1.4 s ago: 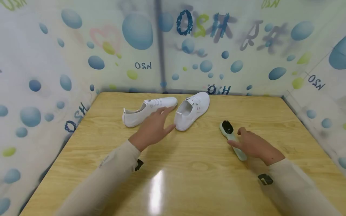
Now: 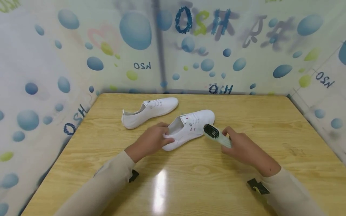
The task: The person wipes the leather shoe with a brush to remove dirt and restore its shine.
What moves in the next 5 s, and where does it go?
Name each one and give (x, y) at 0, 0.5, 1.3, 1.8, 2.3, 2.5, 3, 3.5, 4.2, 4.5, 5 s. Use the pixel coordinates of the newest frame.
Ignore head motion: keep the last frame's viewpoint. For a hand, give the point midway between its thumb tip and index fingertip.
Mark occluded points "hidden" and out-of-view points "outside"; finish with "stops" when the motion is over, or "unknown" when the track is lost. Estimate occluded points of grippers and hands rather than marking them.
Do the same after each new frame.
white leather shoe: (189, 128) (188, 142) (190, 159) (191, 153) (190, 152) (189, 152) (188, 154) stops
pale green shoe brush: (220, 137) (211, 142) (201, 149) (187, 148) (184, 144) (182, 145) (180, 149) (182, 147) (177, 148) (185, 147) (180, 148)
left hand: (168, 140) (162, 148) (163, 149) (164, 143) (165, 150) (165, 150) (165, 149) (165, 148) (165, 148) (164, 148) (162, 151)
right hand: (220, 141) (213, 146) (202, 153) (191, 148) (187, 148) (186, 149) (187, 152) (189, 152) (185, 153) (192, 150) (188, 152)

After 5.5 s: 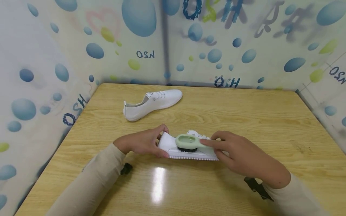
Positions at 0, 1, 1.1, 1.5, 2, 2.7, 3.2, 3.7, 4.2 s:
pale green shoe brush: (197, 143) (203, 144) (204, 146) (199, 147) (206, 146) (211, 147) (201, 147) (200, 148) (194, 150)
right hand: (204, 146) (207, 145) (205, 146) (201, 148) (206, 147) (211, 147) (201, 148) (202, 149) (196, 151)

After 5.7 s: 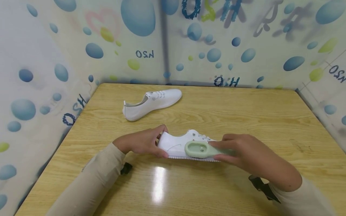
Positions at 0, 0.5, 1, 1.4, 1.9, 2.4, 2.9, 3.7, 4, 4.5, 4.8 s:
pale green shoe brush: (207, 150) (195, 149) (212, 149) (197, 149) (214, 147) (205, 145) (217, 145) (205, 142) (214, 144) (203, 144) (207, 144)
right hand: (208, 152) (197, 151) (213, 150) (200, 150) (215, 150) (206, 148) (217, 146) (205, 143) (214, 144) (203, 144) (206, 144)

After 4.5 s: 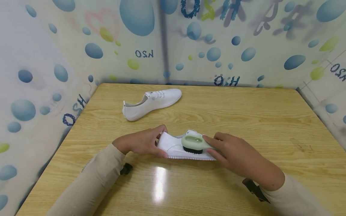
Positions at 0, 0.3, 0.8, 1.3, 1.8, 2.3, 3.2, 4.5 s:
pale green shoe brush: (202, 144) (207, 144) (207, 145) (207, 145) (208, 147) (198, 147) (203, 147) (191, 148)
right hand: (203, 144) (206, 144) (206, 145) (207, 145) (209, 147) (199, 147) (203, 147) (191, 149)

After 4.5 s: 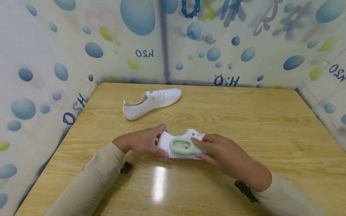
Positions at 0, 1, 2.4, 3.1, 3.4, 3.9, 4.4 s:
pale green shoe brush: (191, 147) (193, 145) (217, 147) (225, 142) (225, 142) (219, 155) (226, 143)
left hand: (165, 146) (164, 146) (162, 138) (160, 144) stops
right hand: (191, 148) (193, 147) (217, 150) (220, 142) (219, 142) (212, 154) (219, 143)

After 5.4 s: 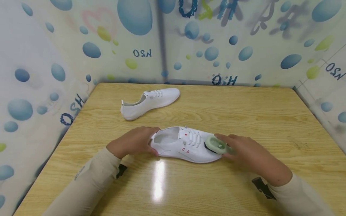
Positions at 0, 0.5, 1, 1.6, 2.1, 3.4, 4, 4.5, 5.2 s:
pale green shoe brush: (221, 147) (230, 147) (223, 146) (229, 142) (223, 153) (228, 143) (227, 155) (225, 143) (227, 141)
right hand: (215, 146) (224, 149) (219, 146) (224, 145) (217, 154) (223, 144) (220, 156) (219, 145) (222, 142)

